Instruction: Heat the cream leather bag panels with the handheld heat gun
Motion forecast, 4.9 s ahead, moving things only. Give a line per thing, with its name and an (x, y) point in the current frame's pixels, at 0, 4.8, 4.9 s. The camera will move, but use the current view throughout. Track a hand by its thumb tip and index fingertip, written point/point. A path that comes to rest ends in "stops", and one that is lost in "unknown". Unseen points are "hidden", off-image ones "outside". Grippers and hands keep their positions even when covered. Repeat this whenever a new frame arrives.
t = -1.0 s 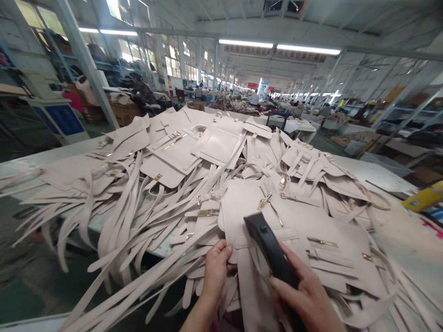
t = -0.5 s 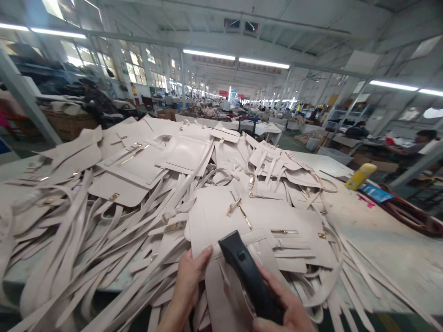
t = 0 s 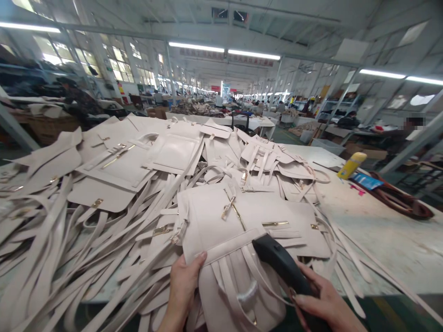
black handheld heat gun with hose: (282, 263) hidden (334, 256)
cream leather bag panel with gold clasp: (225, 247) (208, 219) (204, 218)
left hand: (206, 253)/(203, 249) (228, 240)/(237, 231) (229, 243)/(237, 234)

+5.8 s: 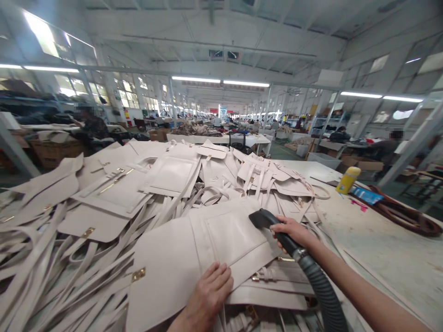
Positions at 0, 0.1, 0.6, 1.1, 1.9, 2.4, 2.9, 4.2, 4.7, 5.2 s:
black handheld heat gun with hose: (274, 227) (268, 218) (237, 307) (223, 280) (227, 317) (234, 298) (230, 294) (231, 305) (226, 331) (228, 305)
left hand: (230, 294)/(237, 283) (227, 295)/(235, 287) (194, 285)/(192, 254) (193, 292)/(180, 257) (189, 299)/(197, 327) (180, 292)/(200, 305) (194, 296)/(199, 307) (194, 305)/(197, 304) (191, 313)/(196, 314) (191, 315)/(194, 316)
right hand: (271, 228)/(266, 217) (265, 218)/(263, 207) outside/(235, 292) (231, 313)/(222, 264) outside/(229, 304) outside/(238, 285) outside/(233, 287) outside/(234, 295) outside/(224, 317) outside/(237, 288)

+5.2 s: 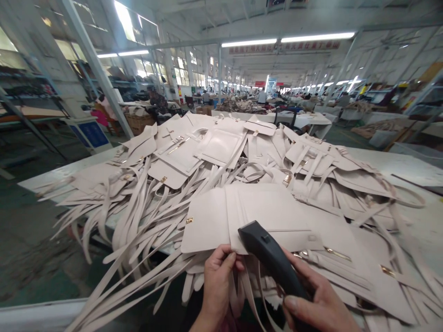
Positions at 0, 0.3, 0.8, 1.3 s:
black handheld heat gun with hose: (271, 258) (270, 265) (278, 269) (278, 270)
left hand: (237, 253)/(239, 254) (239, 254)/(240, 256) (240, 263)/(235, 252) (241, 259)/(241, 253)
right hand: (283, 296)/(278, 250) (285, 310)/(272, 257) (291, 311)/(279, 261) (294, 317)/(280, 264)

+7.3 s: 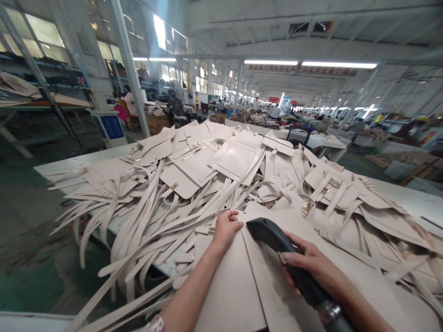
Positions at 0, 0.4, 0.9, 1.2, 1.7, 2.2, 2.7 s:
black handheld heat gun with hose: (280, 247) (270, 236) (274, 249) (285, 255) (293, 268) (299, 270) (323, 262)
cream leather bag panel with gold clasp: (258, 281) (250, 278) (253, 275) (259, 278) (263, 286) (264, 284) (265, 275)
left hand: (243, 223)/(241, 215) (242, 226)/(231, 204) (246, 230)/(231, 204) (246, 230)/(243, 217) (244, 236)/(253, 238) (246, 238)/(252, 242) (250, 234)/(244, 225)
right hand: (282, 255)/(274, 230) (267, 241)/(263, 215) (273, 257)/(268, 223) (284, 267)/(278, 229) (292, 280)/(282, 237) (300, 283)/(287, 237) (317, 263)/(314, 232)

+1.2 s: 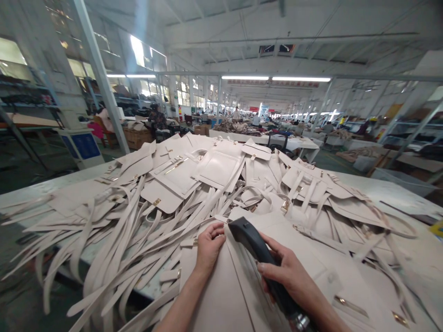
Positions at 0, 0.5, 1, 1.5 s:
black handheld heat gun with hose: (260, 253) (267, 263) (272, 264) (294, 253)
left hand: (228, 236)/(225, 224) (226, 243)/(235, 243) (228, 244)/(234, 247) (232, 240)/(227, 232)
right hand: (257, 264)/(253, 230) (265, 275)/(258, 237) (272, 277)/(262, 236) (288, 255)/(286, 228)

